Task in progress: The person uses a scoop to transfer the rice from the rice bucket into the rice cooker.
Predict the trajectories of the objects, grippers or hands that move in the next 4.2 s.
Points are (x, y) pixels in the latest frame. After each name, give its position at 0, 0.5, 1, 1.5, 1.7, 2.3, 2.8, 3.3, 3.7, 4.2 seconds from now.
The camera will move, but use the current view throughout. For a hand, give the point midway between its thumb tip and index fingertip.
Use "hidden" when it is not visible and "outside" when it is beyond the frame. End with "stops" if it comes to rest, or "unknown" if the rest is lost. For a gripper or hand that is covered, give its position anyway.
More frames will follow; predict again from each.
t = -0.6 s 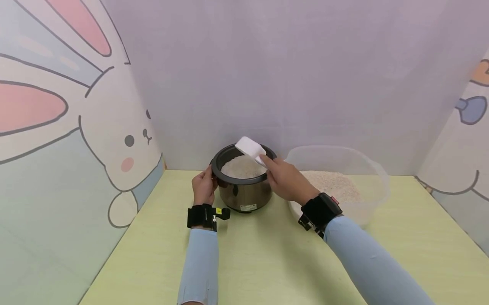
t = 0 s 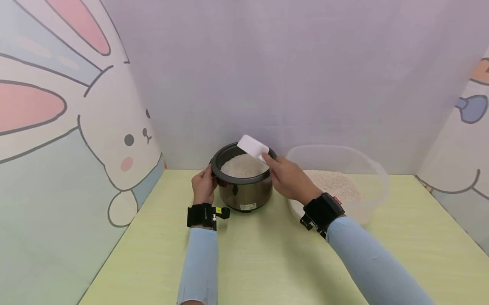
white plastic rice scoop: (258, 151) (266, 134) (290, 153) (283, 189) (278, 200) (276, 214) (279, 219) stops
right hand: (270, 160) (278, 148) (293, 165) (280, 200) (276, 210) (274, 220) (275, 225) (276, 226) (279, 225) (286, 224)

